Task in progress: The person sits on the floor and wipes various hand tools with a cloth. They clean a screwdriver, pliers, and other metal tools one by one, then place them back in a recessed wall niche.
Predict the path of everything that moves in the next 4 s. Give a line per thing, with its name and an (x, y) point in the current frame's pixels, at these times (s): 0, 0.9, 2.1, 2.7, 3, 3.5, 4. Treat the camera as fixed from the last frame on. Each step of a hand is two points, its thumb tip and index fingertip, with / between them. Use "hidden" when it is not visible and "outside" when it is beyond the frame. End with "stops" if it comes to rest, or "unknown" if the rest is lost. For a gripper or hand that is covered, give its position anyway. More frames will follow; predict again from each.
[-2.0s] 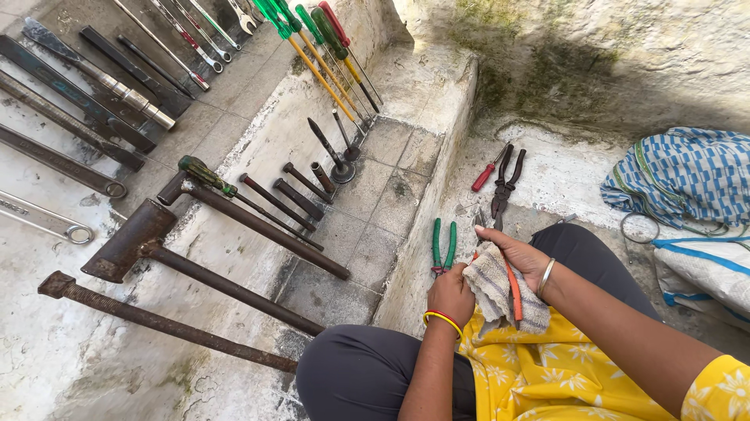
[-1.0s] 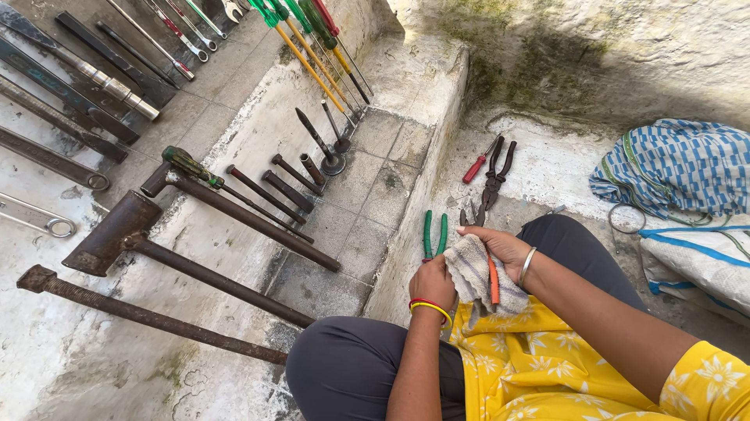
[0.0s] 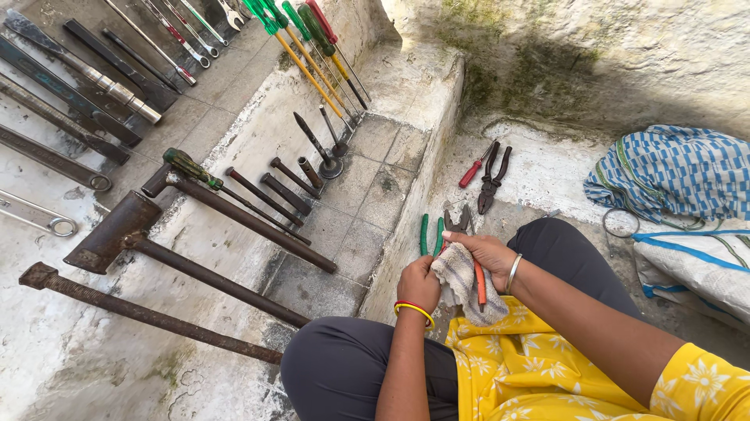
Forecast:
orange-handled pliers: (465, 246) (459, 238) (422, 234) (427, 233) (444, 249) (446, 246) (431, 243)
off-white striped cloth: (468, 281) (473, 271) (453, 290) (428, 253) (438, 196) (447, 221) (460, 288)
left hand: (440, 257)/(438, 264) (437, 251)/(438, 265) (417, 248)/(429, 256) (426, 253)/(433, 264) (436, 257)/(439, 269) (436, 255)/(442, 270) (424, 251)/(434, 264)
right hand: (450, 235)/(449, 250) (445, 235)/(450, 240) (445, 287)/(437, 264) (437, 259)/(422, 244) (447, 199)/(436, 189) (458, 229)/(444, 214) (456, 269)/(441, 252)

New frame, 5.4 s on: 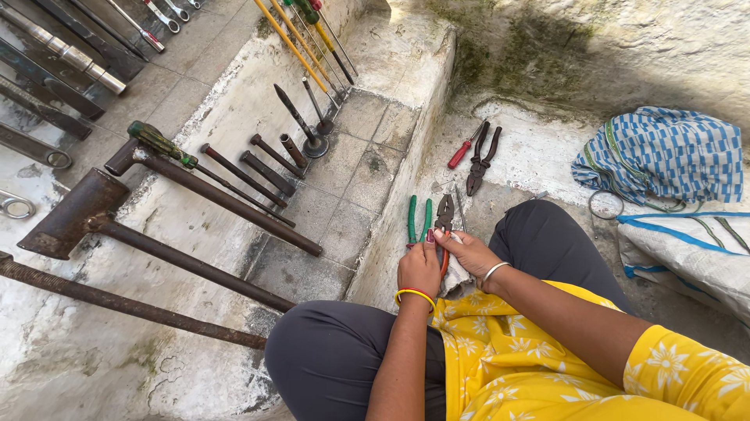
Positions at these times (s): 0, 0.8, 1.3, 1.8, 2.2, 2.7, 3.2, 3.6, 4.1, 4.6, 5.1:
orange-handled pliers: (441, 234) (462, 232) (467, 236) (465, 232) (461, 232) (467, 231) (477, 250) (477, 256) (462, 245) (456, 240) (456, 243)
off-white striped cloth: (457, 263) (464, 271) (468, 269) (475, 261) (473, 272) (477, 279) (490, 296) (495, 299) (479, 296) (473, 288) (472, 286)
left hand: (430, 237)/(432, 250) (447, 253)/(440, 265) (447, 256)/(442, 273) (446, 258)/(442, 274) (443, 256)/(441, 271) (445, 254)/(444, 267) (441, 251)/(449, 271) (458, 256)/(453, 276) (444, 248)/(442, 262) (438, 245)/(436, 262) (437, 247)/(435, 263)
right hand: (438, 231)/(432, 240) (458, 220)/(456, 232) (468, 219)/(464, 232) (470, 218)/(467, 228) (462, 226)/(457, 238) (458, 237)/(455, 244) (467, 264)/(460, 267) (466, 263)/(463, 275) (458, 250)/(452, 264) (451, 245)/(448, 257) (449, 245)/(449, 256)

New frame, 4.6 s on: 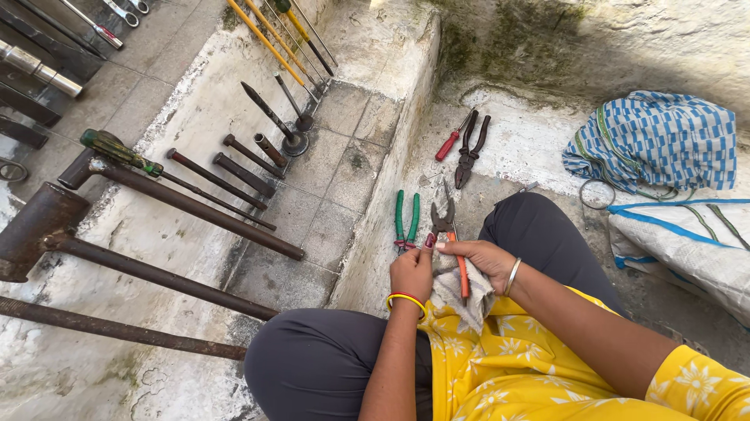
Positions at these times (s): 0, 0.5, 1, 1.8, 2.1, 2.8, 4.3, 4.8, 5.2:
orange-handled pliers: (446, 240) (446, 243) (454, 245) (422, 234) (451, 239) (423, 232) (417, 236) (439, 241) (449, 244)
left hand: (429, 245)/(427, 262) (426, 248)/(426, 263) (435, 250)/(431, 264) (410, 242)/(410, 256) (433, 251)/(431, 265) (411, 244)/(412, 257) (407, 243)/(406, 256) (419, 248)/(416, 260) (429, 251)/(428, 268)
right hand: (441, 245)/(439, 258) (438, 246)/(439, 256) (447, 244)/(445, 253) (432, 261)/(436, 268) (444, 239)/(442, 247) (439, 264)/(435, 274) (436, 259)/(442, 265) (440, 261)/(441, 268) (441, 236)/(438, 250)

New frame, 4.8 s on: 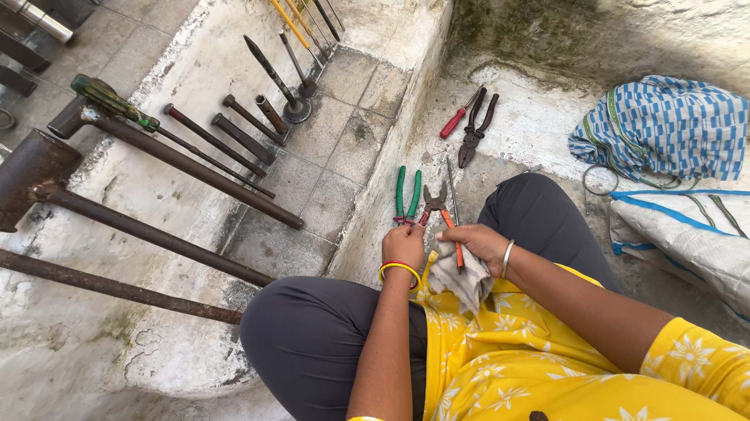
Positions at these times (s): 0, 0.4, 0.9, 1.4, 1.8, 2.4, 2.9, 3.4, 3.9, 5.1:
orange-handled pliers: (439, 219) (450, 221) (421, 211) (445, 236) (439, 232) (443, 228) (440, 222) (437, 213) (433, 213) (434, 229)
off-white striped cloth: (459, 277) (458, 260) (483, 248) (451, 191) (445, 193) (448, 210) (458, 191) (471, 225) (460, 283) (451, 221)
left hand: (419, 224)/(415, 237) (428, 228)/(426, 245) (402, 219)/(409, 235) (422, 228)/(428, 243) (423, 225)/(426, 236) (425, 224)/(428, 234) (425, 223)/(425, 237) (432, 222)/(427, 233) (437, 225)/(427, 229) (430, 250)/(423, 232)
right hand: (440, 238)/(440, 246) (443, 212)/(439, 226) (480, 213)/(477, 215) (448, 226)/(427, 208) (446, 227)/(428, 209) (452, 238)/(428, 217) (458, 214)/(449, 188) (475, 210)/(462, 200) (453, 254)/(440, 242) (451, 241)/(444, 224)

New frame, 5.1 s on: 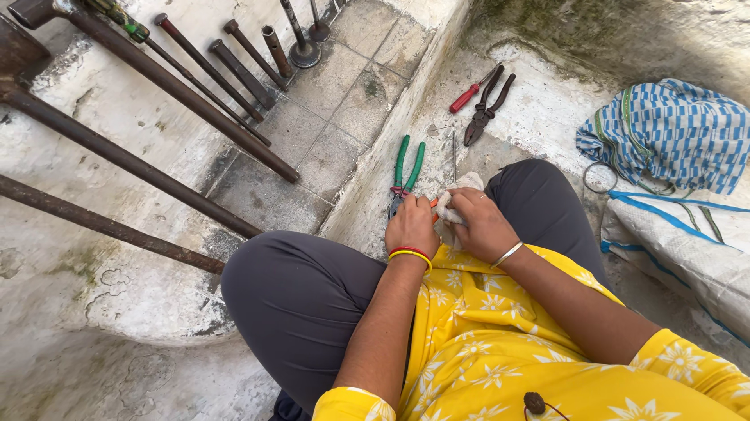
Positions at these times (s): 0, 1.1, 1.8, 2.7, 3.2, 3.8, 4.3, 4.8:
orange-handled pliers: (435, 208) (432, 199) (430, 207) (433, 190) (429, 191) (428, 191) (426, 184) (413, 178)
off-white striped cloth: (456, 201) (453, 202) (461, 175) (438, 193) (449, 168) (442, 161) (452, 228) (413, 191)
left hand: (427, 230)/(424, 210) (424, 218)/(419, 204) (421, 222)/(418, 202) (421, 213)/(413, 195) (427, 214)/(416, 193) (432, 204)/(428, 201) (429, 185)/(423, 186) (393, 185)/(411, 183)
right hand: (453, 222)/(448, 203) (436, 227)/(423, 214) (454, 205)/(438, 199) (436, 214)/(423, 198) (449, 185)/(439, 169) (455, 161)/(436, 148) (445, 203)/(436, 181) (420, 213)/(407, 194)

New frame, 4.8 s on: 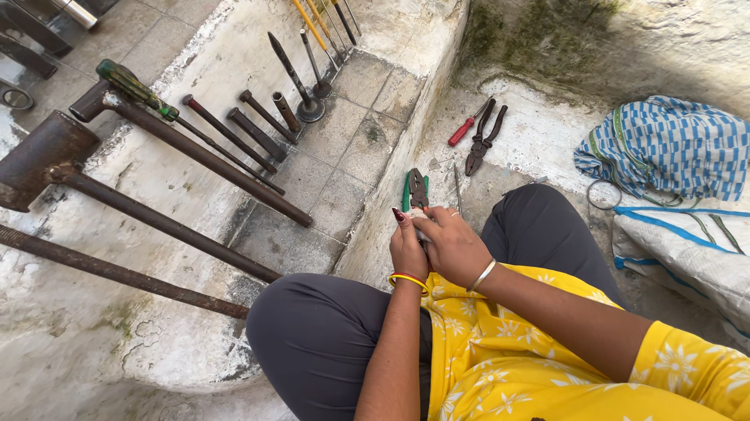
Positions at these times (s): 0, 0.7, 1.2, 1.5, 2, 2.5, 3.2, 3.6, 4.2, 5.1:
orange-handled pliers: (420, 206) (406, 206) (396, 198) (398, 200) (400, 195) (406, 200) (386, 189) (356, 161) (330, 154) (321, 157)
off-white striped cloth: (420, 220) (419, 230) (415, 232) (440, 266) (441, 255) (426, 223) (457, 256) (422, 195) (421, 204) (463, 217)
left hand: (401, 215)/(418, 210) (394, 208)/(409, 205) (378, 210)/(402, 190) (392, 209)/(401, 194) (400, 205)/(407, 191) (411, 210)/(414, 191) (383, 188)/(386, 177) (353, 177)/(341, 158) (332, 167)/(323, 154) (420, 199)/(416, 182)
right hand: (429, 240)/(414, 223) (423, 256)/(411, 233) (413, 218)/(408, 202) (435, 251)/(426, 233) (437, 246)/(430, 228) (419, 209)/(416, 195) (439, 238)/(427, 225) (407, 174)/(395, 146) (403, 173)/(379, 152) (456, 193)/(452, 173)

